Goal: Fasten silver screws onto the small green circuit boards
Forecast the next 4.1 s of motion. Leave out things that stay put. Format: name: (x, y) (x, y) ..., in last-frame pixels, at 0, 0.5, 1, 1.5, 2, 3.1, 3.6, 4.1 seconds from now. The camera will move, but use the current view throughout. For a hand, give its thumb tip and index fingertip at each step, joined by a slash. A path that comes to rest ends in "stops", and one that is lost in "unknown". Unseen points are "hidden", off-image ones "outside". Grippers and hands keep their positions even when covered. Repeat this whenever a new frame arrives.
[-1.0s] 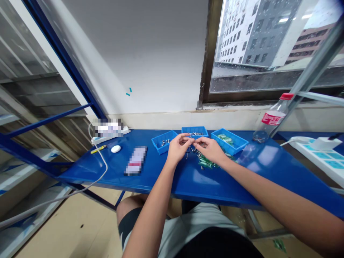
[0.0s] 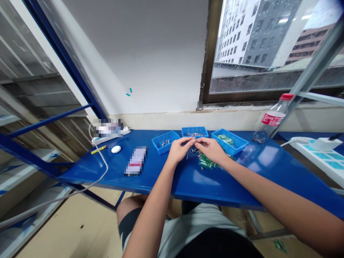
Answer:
small silver screw: (194, 142) (200, 135) (201, 135) (199, 138) (198, 140) (195, 142) (197, 139) (193, 143)
small silver screw: hidden hidden hidden hidden (193, 150) (192, 143) stops
left hand: (194, 141)/(196, 139) (195, 150)/(197, 147) (194, 152)/(195, 149) (192, 152)/(194, 150) (192, 152)/(195, 151) (191, 145)/(195, 143) (196, 143)/(196, 140) (193, 145)/(192, 135)
right hand: (195, 144)/(193, 144) (201, 134)/(198, 137) (201, 134)/(201, 140) (199, 139)/(199, 142) (198, 140)/(198, 143) (198, 145)/(195, 143) (201, 145)/(196, 140) (196, 145)/(193, 144)

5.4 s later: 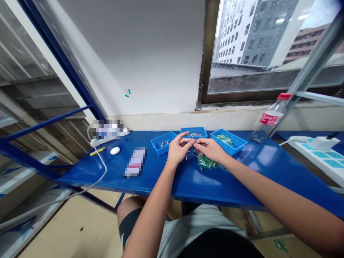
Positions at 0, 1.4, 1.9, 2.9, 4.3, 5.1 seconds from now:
left hand: (193, 142)/(189, 133) (189, 153)/(193, 151) (189, 152)/(193, 151) (191, 149)/(193, 147) (193, 147)/(196, 140) (194, 148)/(197, 145)
right hand: (194, 145)/(194, 147) (197, 141)/(198, 146) (196, 151)/(193, 150) (197, 148)/(194, 146) (197, 146)/(195, 141) (195, 145)/(196, 142)

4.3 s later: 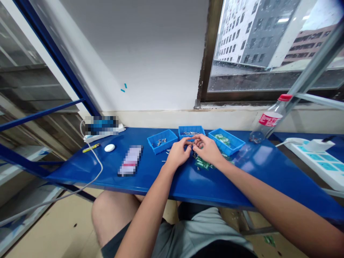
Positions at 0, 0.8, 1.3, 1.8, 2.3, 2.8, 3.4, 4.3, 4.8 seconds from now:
left hand: (190, 147)/(194, 140) (192, 147)/(194, 144) (189, 146)/(191, 136) (186, 142)/(188, 136) (170, 140)/(173, 137) (181, 141)/(185, 138) (189, 144)/(194, 142) (191, 146)/(191, 132) (192, 141)/(190, 135)
right hand: (195, 146)/(192, 140) (193, 144)/(193, 141) (193, 147)/(192, 141) (192, 144)/(191, 140) (184, 162)/(177, 155) (187, 156)/(183, 158) (193, 143)/(191, 142) (194, 142)/(194, 144) (193, 143)/(190, 146)

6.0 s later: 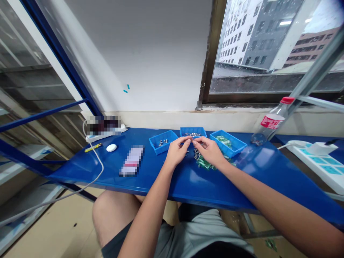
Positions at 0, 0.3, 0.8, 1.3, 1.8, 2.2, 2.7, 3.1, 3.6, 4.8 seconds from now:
small silver screw: (192, 140) (197, 136) (198, 136) (192, 144) (194, 140) (192, 146) (194, 146) (193, 145) stops
left hand: (190, 141)/(193, 139) (193, 150)/(194, 145) (188, 152)/(193, 151) (189, 143)/(191, 141) (194, 143)/(193, 140) (192, 146)/(191, 136) (193, 151)/(195, 136) (192, 142)/(190, 134) (192, 143)/(193, 141) (190, 144)/(189, 140)
right hand: (194, 143)/(193, 144) (198, 137)/(198, 138) (198, 134)/(198, 140) (193, 147)/(193, 145) (196, 146)/(194, 141) (194, 148)/(192, 146) (196, 146)/(196, 147) (195, 146)/(195, 149) (193, 148)/(193, 149) (195, 146)/(194, 148)

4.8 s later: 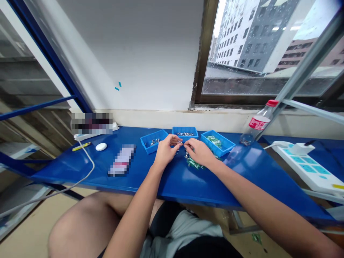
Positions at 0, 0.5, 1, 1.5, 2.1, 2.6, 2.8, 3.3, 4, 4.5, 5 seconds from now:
left hand: (181, 144)/(180, 140) (175, 141)/(178, 137) (174, 139)/(176, 135) (174, 132)/(176, 130) (178, 130)/(180, 129) (187, 137)/(189, 134) (187, 137)/(190, 137) (187, 141)/(189, 138) (187, 144)/(186, 131) (186, 139)/(184, 131) (188, 140)/(187, 139)
right hand: (186, 146)/(185, 148) (185, 141)/(184, 144) (178, 149)/(176, 149) (178, 149)/(174, 148) (180, 153)/(175, 155) (193, 141)/(191, 140) (191, 141)/(190, 141) (190, 144)/(190, 138) (191, 143)/(188, 142) (190, 140)/(189, 143) (188, 143)/(187, 145)

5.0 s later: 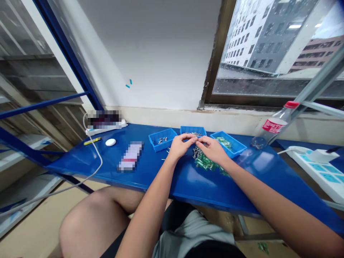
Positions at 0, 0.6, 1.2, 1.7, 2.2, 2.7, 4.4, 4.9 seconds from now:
left hand: (197, 139)/(196, 139) (196, 140)/(198, 139) (195, 138)/(193, 130) (196, 142)/(191, 131) (196, 140)/(189, 127) unknown
right hand: (197, 142)/(195, 145) (199, 139)/(197, 134) (197, 142)/(196, 142) (199, 140)/(197, 141) (196, 143)/(194, 144) (200, 135)/(199, 141) (200, 134)/(198, 141) (202, 137)/(199, 143)

